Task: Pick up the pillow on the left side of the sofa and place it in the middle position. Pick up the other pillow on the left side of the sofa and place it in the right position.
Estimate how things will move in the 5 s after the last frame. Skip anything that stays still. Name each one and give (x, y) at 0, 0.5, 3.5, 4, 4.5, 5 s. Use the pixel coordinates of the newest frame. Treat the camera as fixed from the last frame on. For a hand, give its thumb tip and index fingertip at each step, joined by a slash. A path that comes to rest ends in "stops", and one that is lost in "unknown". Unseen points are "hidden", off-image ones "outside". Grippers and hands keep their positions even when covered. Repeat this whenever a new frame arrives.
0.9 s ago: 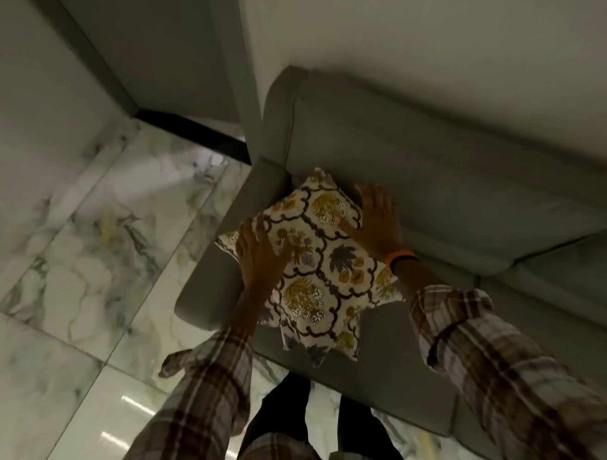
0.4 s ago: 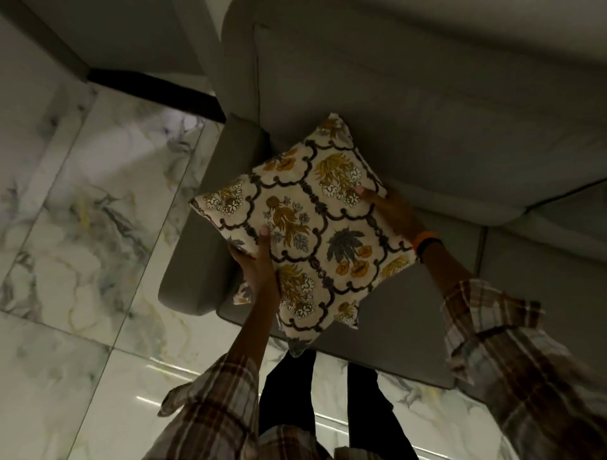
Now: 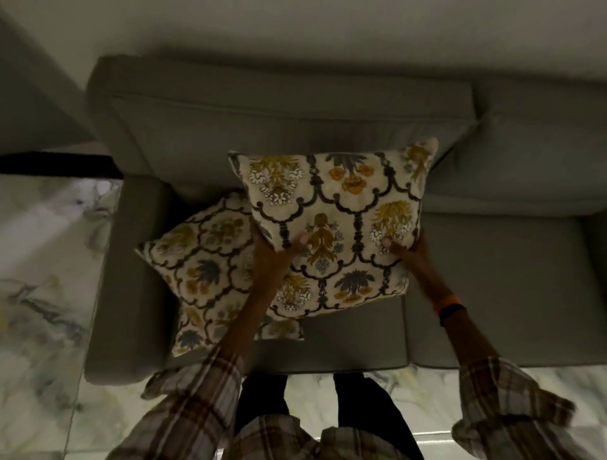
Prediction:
floral patterned pillow: (332, 228) (424, 205) (409, 217) stops
floral patterned pillow: (211, 270) (211, 270) (605, 232) outside outside outside
left hand: (313, 234)/(269, 212) (405, 227)/(373, 201) (565, 249)/(528, 230) (588, 232)/(573, 208) (603, 232)/(580, 213) (476, 290)/(466, 265)
right hand: (383, 240)/(397, 220) (446, 233)/(469, 206) outside outside outside (485, 280)/(497, 270)

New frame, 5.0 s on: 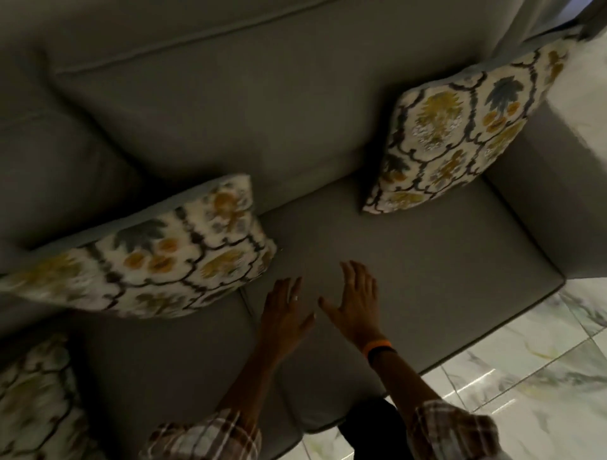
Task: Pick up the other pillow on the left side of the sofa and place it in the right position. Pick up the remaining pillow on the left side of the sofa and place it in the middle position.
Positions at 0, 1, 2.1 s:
floral patterned pillow: (40, 403) outside outside
left hand: (317, 313)/(299, 280) outside (2, 442)/outside
right hand: (320, 296)/(343, 266) outside/(1, 414) (14, 424)/(65, 349)

